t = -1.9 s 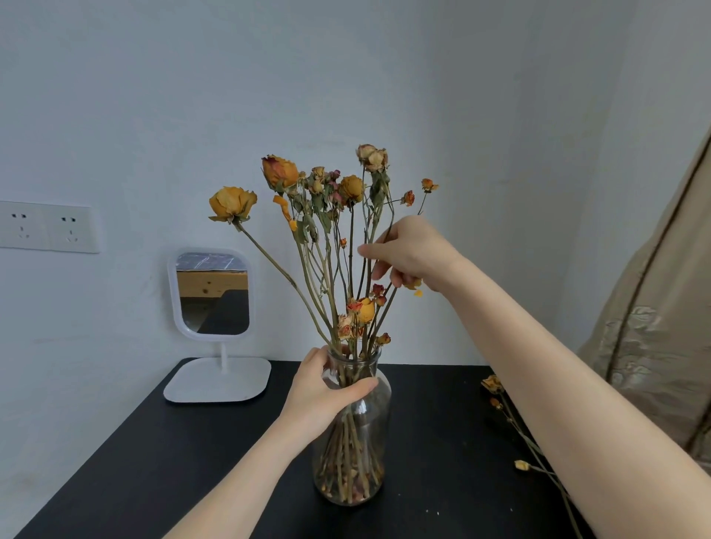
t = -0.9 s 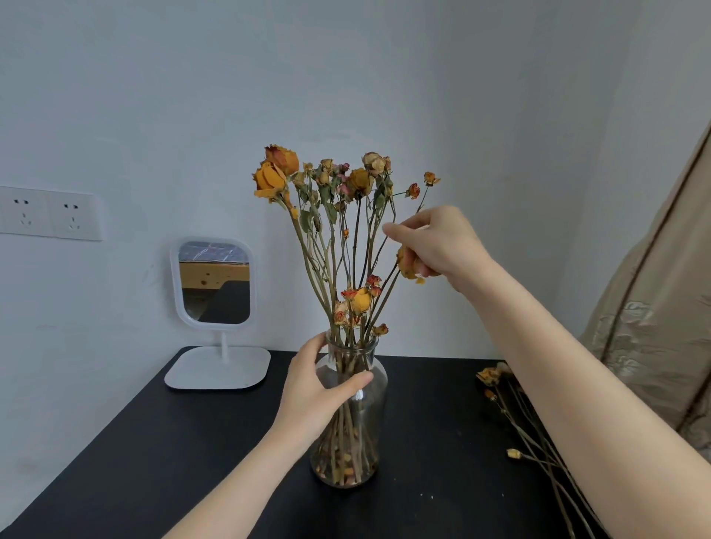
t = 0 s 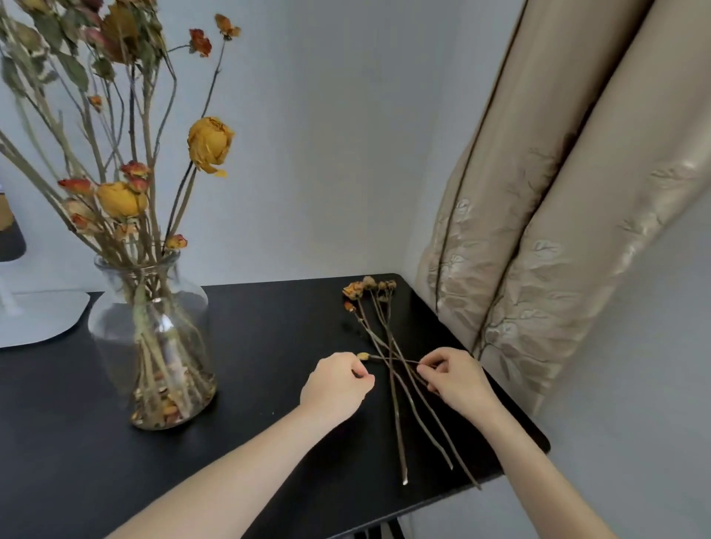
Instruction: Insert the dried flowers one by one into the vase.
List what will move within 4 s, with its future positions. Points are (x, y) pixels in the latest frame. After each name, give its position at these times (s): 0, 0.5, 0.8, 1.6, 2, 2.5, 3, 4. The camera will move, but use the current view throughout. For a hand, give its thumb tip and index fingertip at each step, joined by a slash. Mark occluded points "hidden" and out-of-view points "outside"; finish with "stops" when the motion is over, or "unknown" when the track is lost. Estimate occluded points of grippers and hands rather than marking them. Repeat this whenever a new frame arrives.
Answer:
branched dried stem with small buds: (394, 383) (388, 375) (375, 360) (328, 302) (243, 201) outside outside outside
pale cream dried rose: (413, 383) (413, 381) (415, 376) (404, 294) (344, 168) (211, 13) outside (100, 37)
left hand: (372, 371)/(370, 377) (388, 360)/(386, 380) (376, 344)/(380, 359) (324, 316)/(333, 326) (243, 277)/(258, 287) outside/(2, 36) outside/(7, 44) (13, 160)/(41, 177)
right hand: (417, 363)/(418, 364) (402, 366)/(412, 370) (402, 361)/(410, 368) (396, 274)/(392, 279) (346, 182)/(336, 191) (230, 82)/(217, 94) (218, 50)/(200, 61) (147, 156)/(155, 171)

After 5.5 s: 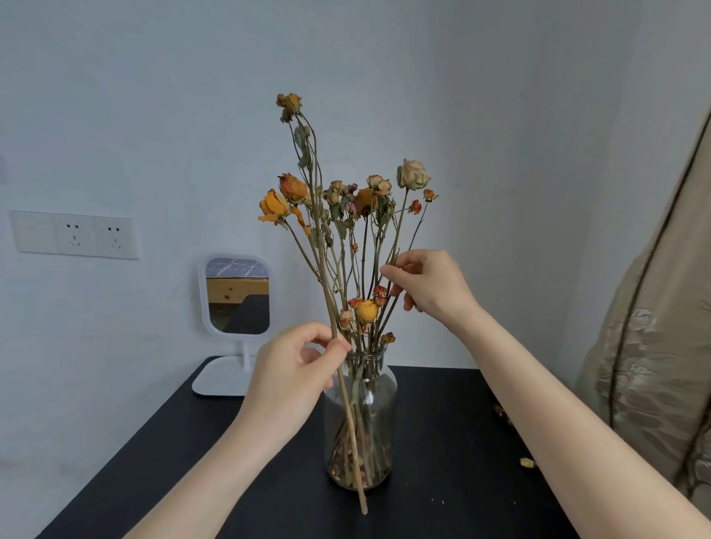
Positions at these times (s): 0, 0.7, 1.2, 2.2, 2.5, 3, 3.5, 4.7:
branched dried stem with small buds: (330, 306) (321, 268) (316, 163) (349, 206) (350, 227) (366, 251) (355, 270) (353, 293)
left hand: (345, 339)/(351, 347) (328, 276)/(345, 274) (332, 197)/(340, 205) (354, 217)/(358, 219) (350, 193)/(358, 208) (376, 235)/(370, 241) (363, 239)/(357, 243) (352, 227)/(324, 217)
right hand: (382, 262)/(384, 269) (343, 373)/(366, 332) (334, 370)/(365, 343) stops

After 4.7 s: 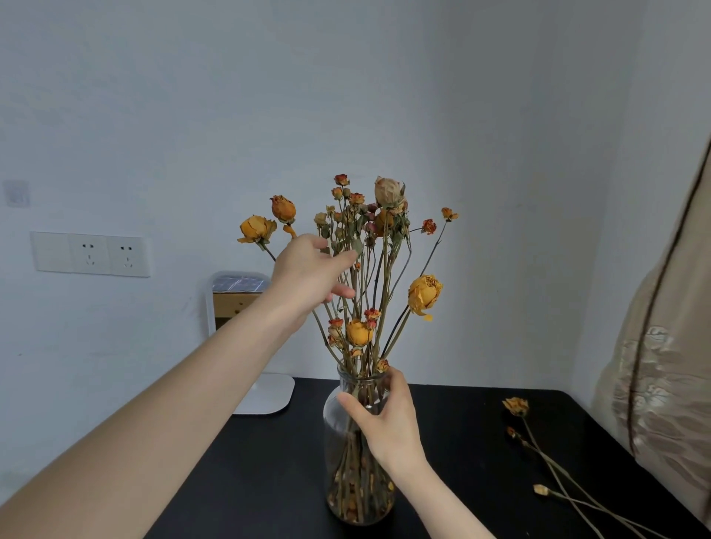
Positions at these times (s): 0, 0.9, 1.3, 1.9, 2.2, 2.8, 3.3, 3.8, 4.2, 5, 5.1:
short-stemmed small yellow bud: (602, 510) (602, 510) (602, 510) (602, 510) (631, 512) (486, 499) (331, 466) (297, 455) (302, 457) (303, 453) (303, 446)
dark red dried rosebud: (580, 489) (580, 489) (635, 516) (657, 493) (661, 488) (577, 455) (500, 291) (471, 255) (415, 291) (378, 362) (380, 360)
left hand: (352, 246)/(326, 236) (544, 519)/(553, 519) (601, 511)/(606, 522) (606, 512)/(615, 499) (590, 497)/(617, 479) (485, 482)/(487, 492) (333, 455)/(328, 446) (297, 446)/(295, 458) (299, 447)/(297, 461) (300, 439)/(299, 454) (304, 432)/(308, 445)
right hand: (335, 393)/(373, 360) (598, 487)/(598, 481) (587, 497)/(597, 501) (617, 474)/(617, 480) (620, 467)/(622, 474) (552, 426)/(549, 431) (487, 306)/(479, 313) (456, 271)/(449, 274) (409, 301)/(407, 307) (388, 303)/(389, 312) (390, 300)/(391, 310)

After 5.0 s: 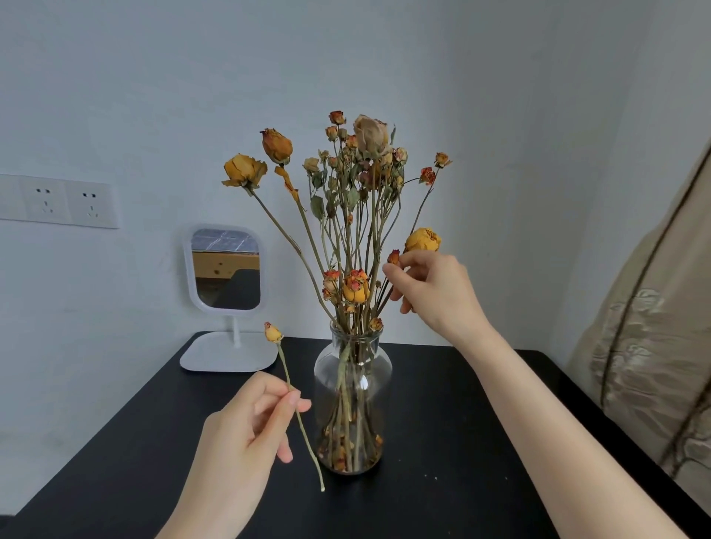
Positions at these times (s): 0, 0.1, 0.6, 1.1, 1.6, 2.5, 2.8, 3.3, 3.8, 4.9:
short-stemmed small yellow bud: (297, 409) (298, 403) (297, 272) (327, 287) (335, 316) (337, 334) (347, 334) stops
peach-yellow dried rose with wavy stem: (579, 480) (579, 480) (579, 480) (579, 480) (579, 480) (579, 480) (579, 480) (579, 480) (575, 485) (546, 201)
left hand: (293, 396)/(293, 410) (298, 389)/(302, 401) (300, 267)/(303, 265) (330, 277)/(330, 267) (340, 304)/(338, 299) (339, 314)/(335, 313) (331, 353)/(323, 347) (385, 349)/(355, 326) stops
right hand: (386, 259)/(387, 268) (389, 256)/(389, 266) (396, 263)/(396, 266) (397, 331)/(393, 318) (342, 360)/(358, 330) (344, 361)/(360, 330) (355, 367)/(369, 331) (507, 395)/(517, 387) (529, 436)/(548, 438) (527, 182)/(518, 181)

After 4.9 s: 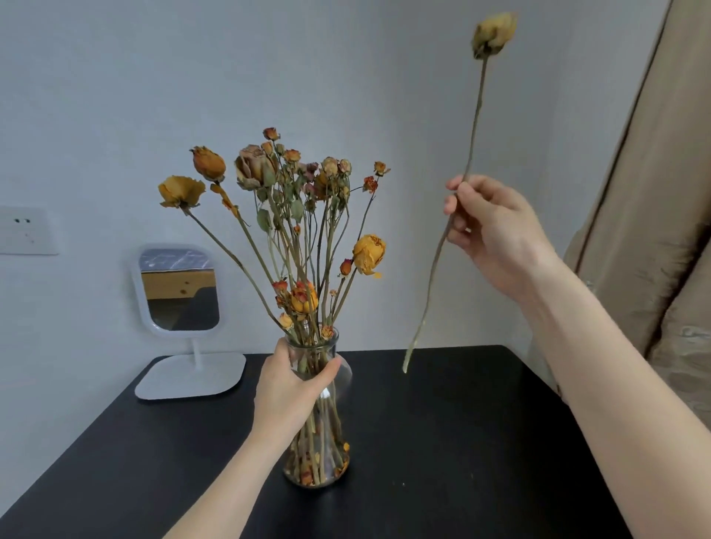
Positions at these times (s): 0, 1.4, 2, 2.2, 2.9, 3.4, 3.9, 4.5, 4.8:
pale cream dried rose: (292, 278) (292, 278) (292, 278) (292, 278) (330, 267) (324, 250) (308, 261) (313, 260) (309, 265)
peach-yellow dried rose with wavy stem: (458, 206) (326, 210) (321, 290) (291, 293) stops
right hand: (458, 186)/(449, 186) (326, 223)/(321, 236) (313, 227)/(321, 236) (345, 224)/(340, 205) (336, 242)/(334, 239) (332, 217)/(328, 223) (315, 221)/(311, 227) (314, 227)/(316, 213) (332, 264)/(335, 248)

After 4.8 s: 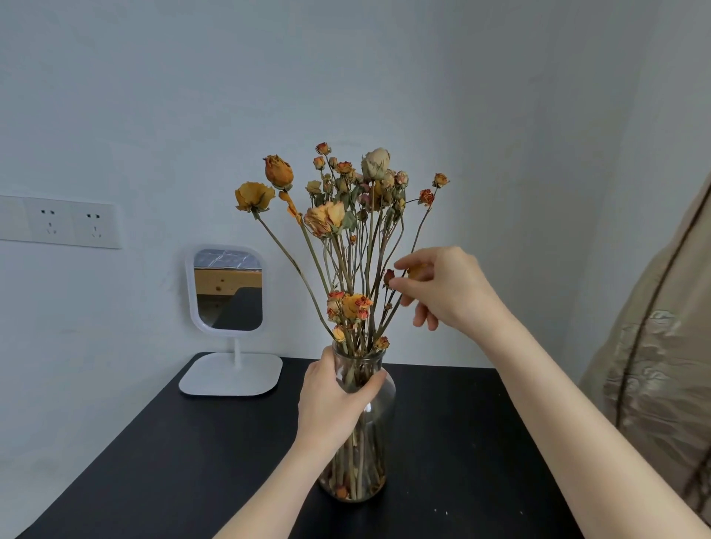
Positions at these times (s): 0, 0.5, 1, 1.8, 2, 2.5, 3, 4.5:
left hand: (387, 372)/(358, 350) (387, 371)/(358, 347) (388, 370)/(358, 348) (389, 369)/(361, 346) (389, 369)/(361, 344) (375, 375)/(357, 337) (350, 338)/(339, 319) (352, 386)/(347, 349)
right hand: (389, 277)/(392, 260) (390, 271)/(390, 272) (382, 310)/(378, 313) (390, 303)/(393, 311) (382, 312)/(385, 314) (356, 355)/(360, 327) (371, 338)/(363, 330) (367, 360)/(368, 333)

